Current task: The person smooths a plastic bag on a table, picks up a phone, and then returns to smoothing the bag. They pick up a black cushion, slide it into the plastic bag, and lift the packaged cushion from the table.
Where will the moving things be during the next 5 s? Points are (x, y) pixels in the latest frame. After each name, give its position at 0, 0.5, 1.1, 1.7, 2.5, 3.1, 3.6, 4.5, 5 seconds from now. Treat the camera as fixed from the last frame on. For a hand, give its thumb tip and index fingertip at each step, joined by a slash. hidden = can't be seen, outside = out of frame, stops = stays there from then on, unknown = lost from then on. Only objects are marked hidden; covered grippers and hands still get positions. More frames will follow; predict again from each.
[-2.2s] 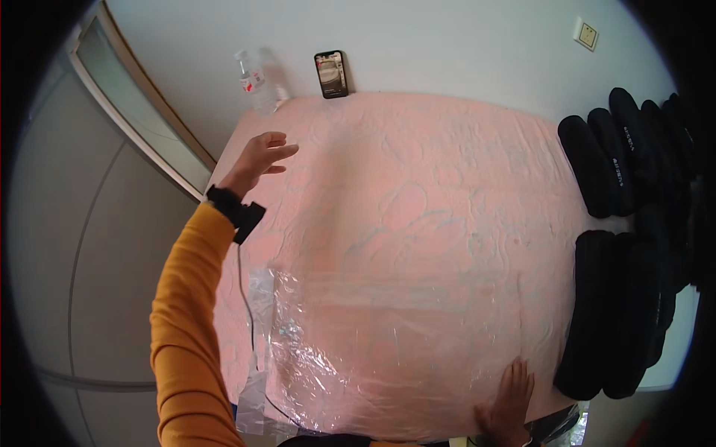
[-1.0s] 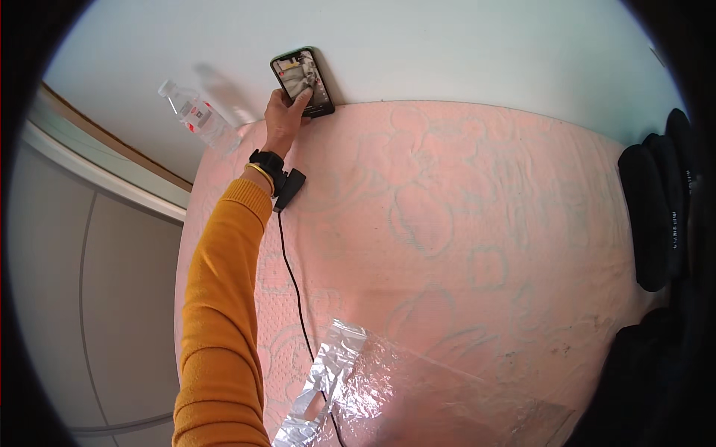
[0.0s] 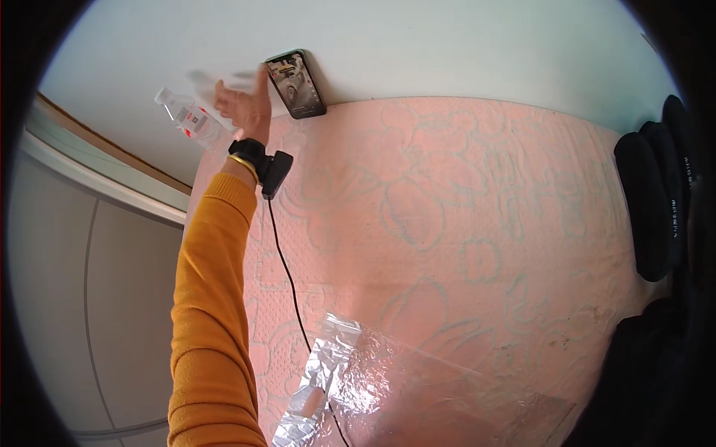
left hand: (283, 82)/(229, 77) (314, 96)/(289, 91) (300, 84)/(294, 91) (299, 76)/(296, 93) (305, 91)/(285, 96) (300, 91)/(279, 94) (308, 103)/(285, 96) (260, 141)/(240, 140) (224, 338)/(222, 312)

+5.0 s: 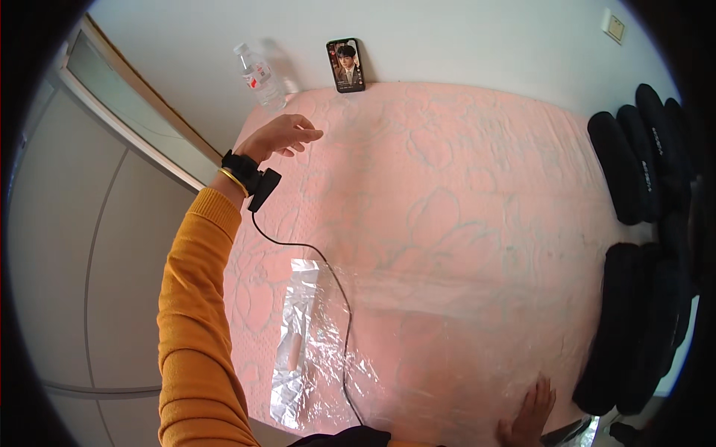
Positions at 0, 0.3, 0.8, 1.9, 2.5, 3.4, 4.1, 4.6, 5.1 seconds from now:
clear plastic bag with white handle strip: (425, 358) (425, 358) (425, 358) outside outside outside outside outside outside
left hand: (322, 133)/(311, 136) (239, 229)/(242, 213) outside outside outside outside outside outside outside
right hand: (498, 418)/(534, 382) outside/(516, 438) outside outside outside outside outside outside outside

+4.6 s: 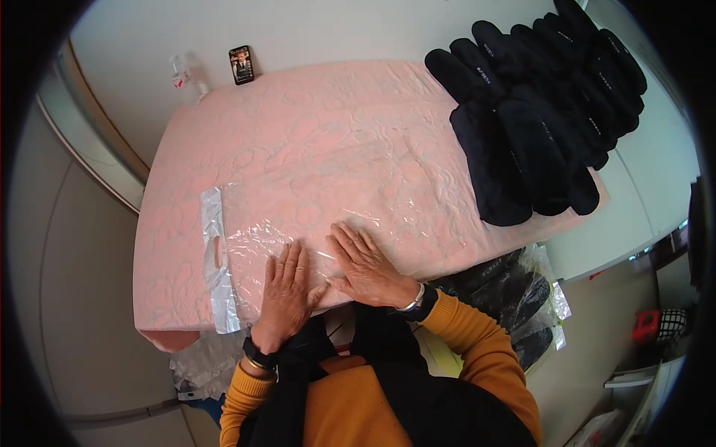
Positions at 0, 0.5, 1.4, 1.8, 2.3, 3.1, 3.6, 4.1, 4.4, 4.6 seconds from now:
clear plastic bag with white handle strip: (330, 229) (322, 225) (292, 229) (296, 226) (303, 234) (297, 231) (303, 242) (301, 233) (285, 217) (276, 229)
left hand: (323, 288)/(301, 250) (260, 281)/(231, 246) (246, 292)/(248, 272) (280, 306)/(276, 284) (353, 319)/(332, 277) (254, 325)/(222, 284) (284, 354)/(282, 331) (236, 319)/(238, 307) (216, 305)/(218, 295) (207, 315)/(203, 303)
right hand: (339, 277)/(337, 235) (405, 239)/(416, 201) (343, 345)/(323, 320) (403, 265)/(401, 240) (349, 292)/(347, 256) (383, 302)/(389, 258) (374, 326)/(360, 310) (393, 275)/(389, 269) (396, 256)/(394, 251) (400, 289)/(396, 275)

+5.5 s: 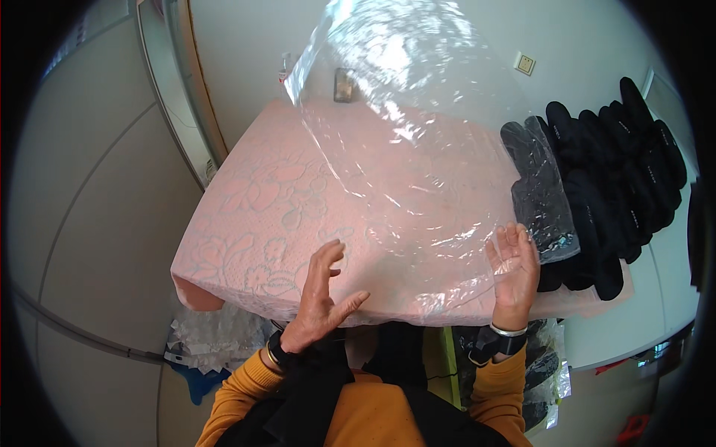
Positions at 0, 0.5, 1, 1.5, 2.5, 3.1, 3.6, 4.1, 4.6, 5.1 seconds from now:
clear plastic bag with white handle strip: (431, 151) (397, 185) (381, 231) (381, 235) (385, 244) (378, 252) (378, 241) (379, 247) (380, 243) (371, 273)
left hand: (363, 293)/(344, 245) (343, 262)/(325, 232) (314, 259)/(306, 226) (375, 290)/(381, 260) (319, 313)/(308, 264) (402, 324)/(393, 285) (342, 293)/(322, 257) (400, 308)/(388, 264) (342, 273)/(326, 241) (333, 317)/(313, 275)
right hand: (522, 235)/(515, 228) (474, 283)/(468, 276) (459, 284)/(464, 267) (418, 300)/(430, 258) (430, 321)/(443, 278) (401, 323)/(418, 281) (411, 322)/(432, 281) (413, 294)/(426, 253) (403, 302)/(418, 258) (419, 323)/(436, 277)

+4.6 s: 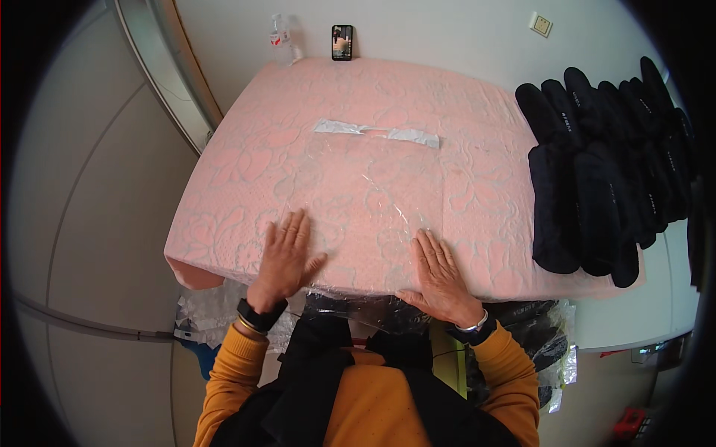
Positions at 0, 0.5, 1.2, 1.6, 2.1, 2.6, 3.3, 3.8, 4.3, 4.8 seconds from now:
clear plastic bag with white handle strip: (371, 221) (357, 261) (359, 246) (324, 243) (330, 219) (355, 231) (392, 219) (392, 202) (394, 187) (386, 202)
left hand: (326, 258)/(307, 219) (314, 313)/(289, 264) (309, 267)/(284, 225) unknown
right hand: (399, 293)/(418, 240) (416, 323)/(439, 266) (414, 300)/(434, 245) (396, 269)/(420, 211) (377, 253)/(388, 202) (428, 248)/(441, 199) (418, 196)/(418, 147) (426, 188)/(422, 146) (440, 188)/(440, 149) (421, 282)/(417, 244)

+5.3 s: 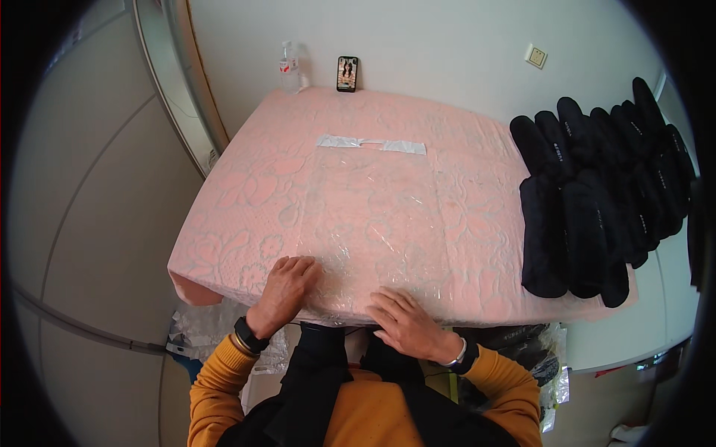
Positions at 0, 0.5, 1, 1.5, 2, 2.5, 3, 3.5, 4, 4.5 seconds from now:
clear plastic bag with white handle strip: (371, 226) (377, 232) (380, 228) (375, 227) (399, 235) (390, 233) (405, 225) (441, 235) (457, 243) (408, 242)
left hand: (316, 289)/(317, 266) (330, 304)/(336, 288) (338, 292)/(350, 279) (333, 299)/(346, 287) (343, 317)/(354, 299) (391, 298)/(386, 264) (368, 276)/(357, 243) (404, 290)/(409, 267) (421, 321)/(430, 305) (379, 354)/(384, 340)
right hand: (380, 335)/(369, 311) (413, 309)/(407, 298) (411, 290)/(407, 279) (401, 310)/(408, 283) (399, 301)/(404, 266) (398, 301)/(405, 265) (416, 297)/(436, 260) (449, 302)/(454, 276) (593, 253)/(622, 241) (602, 271)/(612, 269)

